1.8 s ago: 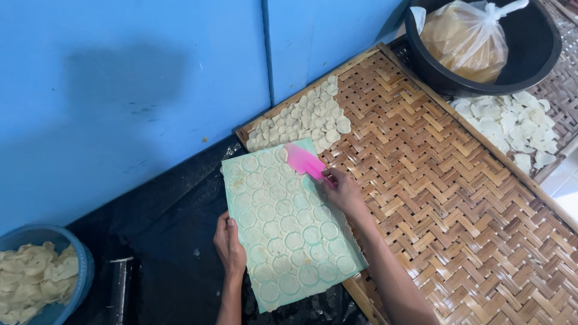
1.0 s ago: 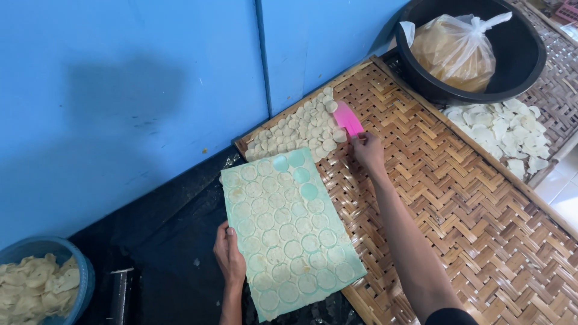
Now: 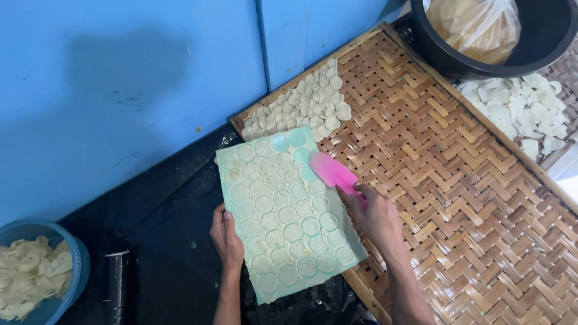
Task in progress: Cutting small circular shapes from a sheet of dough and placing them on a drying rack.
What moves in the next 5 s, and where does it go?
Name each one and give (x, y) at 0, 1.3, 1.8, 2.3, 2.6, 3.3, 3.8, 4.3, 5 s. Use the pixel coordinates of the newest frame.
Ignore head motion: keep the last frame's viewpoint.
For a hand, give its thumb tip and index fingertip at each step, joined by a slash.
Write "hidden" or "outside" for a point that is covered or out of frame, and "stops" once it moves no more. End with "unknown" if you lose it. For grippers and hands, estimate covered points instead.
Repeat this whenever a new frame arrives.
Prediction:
pink spatula: (335, 173) (349, 159) (357, 101) (369, 100) (339, 169) (359, 206) (359, 209) (355, 212) (345, 204)
small dough disc: (317, 188) (328, 143) (342, 86) (343, 92) stops
right hand: (350, 195)/(354, 187) (365, 186)/(359, 184) (365, 121)/(363, 124) (380, 126)/(385, 116) (360, 191)/(361, 184) (383, 230)/(385, 218) (384, 232)/(387, 220) (381, 232)/(382, 220) (374, 228)/(365, 223)

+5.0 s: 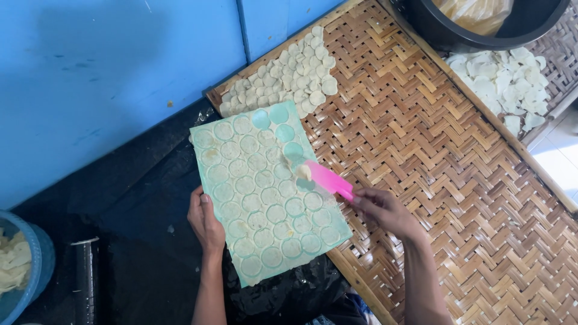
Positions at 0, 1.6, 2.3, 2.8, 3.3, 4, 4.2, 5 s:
pink spatula: (329, 180) (360, 92) (363, 127) (361, 148) (332, 167) (350, 200) (352, 200) (342, 200)
left hand: (206, 195)/(210, 184) (408, 307)/(387, 240) unknown
right hand: (358, 203)/(349, 199) (371, 122)/(376, 110) (378, 158)/(380, 146) (375, 185)/(376, 172) (350, 203)/(350, 191) (373, 228)/(377, 216) (375, 225)/(379, 214) (371, 224)/(367, 224)

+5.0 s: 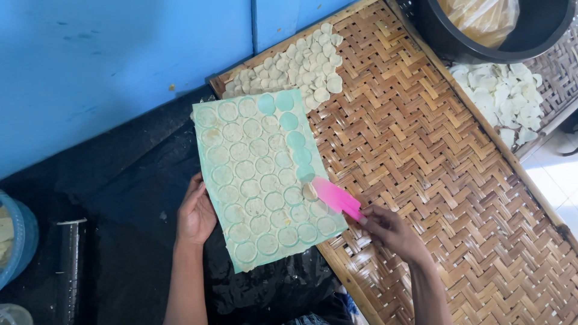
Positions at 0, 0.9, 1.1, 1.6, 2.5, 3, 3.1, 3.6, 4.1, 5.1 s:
pink spatula: (337, 198) (357, 59) (359, 63) (345, 120) (357, 208) (348, 214) (348, 211) (367, 101) (366, 82) (306, 125)
small dough disc: (310, 191) (339, 53) (337, 58) hidden hidden hidden hidden hidden hidden hidden
small dough disc: (319, 209) (319, 209) (319, 209) (319, 209) (319, 209) (319, 211) (321, 207) (343, 83) (343, 69) (343, 69)
right hand: (365, 223)/(360, 223) (364, 82)/(360, 86) (366, 85)/(367, 83) (366, 146)/(368, 136) (381, 229)/(384, 218) (377, 234)/(372, 229) (380, 233)/(372, 227) (377, 130)/(373, 129) (375, 105)/(380, 101) (324, 151)/(327, 139)

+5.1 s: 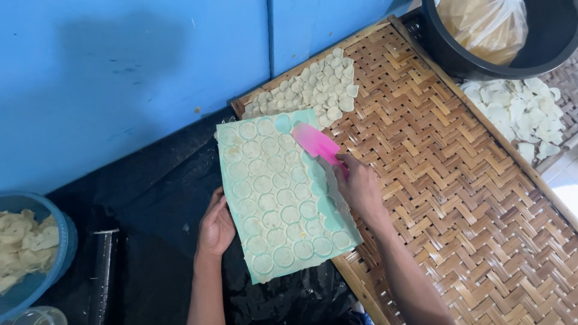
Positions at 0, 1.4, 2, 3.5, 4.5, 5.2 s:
pink spatula: (317, 144) (340, 124) (370, 80) (354, 79) (298, 147) (300, 144)
small dough disc: (286, 142) (320, 107) (354, 61) (347, 52) stops
right hand: (335, 168)/(337, 156) (354, 152)/(347, 151) (376, 100)/(372, 103) (367, 107)/(369, 101) (320, 169)/(320, 159) (320, 168)/(322, 159)

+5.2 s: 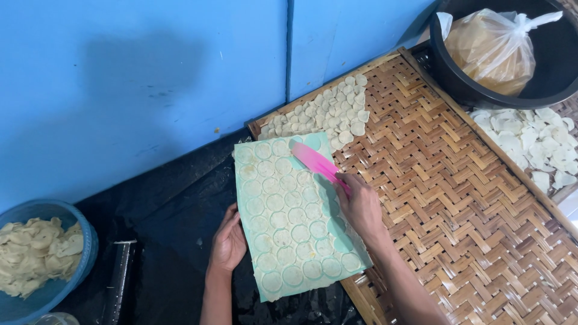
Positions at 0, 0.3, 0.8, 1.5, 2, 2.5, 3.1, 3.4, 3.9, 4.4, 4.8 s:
pink spatula: (316, 162) (312, 166) (305, 173) (380, 105) (384, 96) (362, 110) (311, 159) (309, 160) (310, 157) (324, 150) (310, 158)
small dough disc: (284, 166) (284, 166) (280, 166) (365, 88) stops
right hand: (335, 185)/(337, 176) (335, 185)/(336, 176) (330, 193)/(327, 189) (386, 126)/(381, 127) (387, 113)/(386, 115) (375, 138)/(377, 131) (328, 181)/(331, 172) (328, 182)/(331, 176) (328, 179)/(331, 174) (336, 175)/(339, 170) (328, 180)/(332, 174)

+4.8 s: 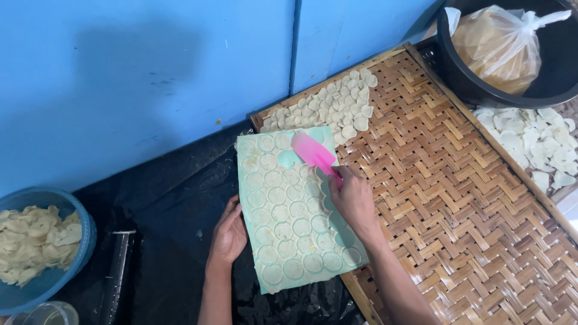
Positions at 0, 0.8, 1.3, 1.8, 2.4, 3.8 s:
pink spatula: (314, 153) (317, 154) (308, 152) (348, 126) (390, 102) (292, 153)
small dough disc: (283, 141) (283, 141) (284, 141) (333, 108) (375, 86) (373, 90)
right hand: (332, 176)/(336, 171) (335, 176)/(339, 170) (325, 174)/(326, 168) (359, 155)/(353, 154) (394, 121)/(395, 122) (314, 175)/(314, 164)

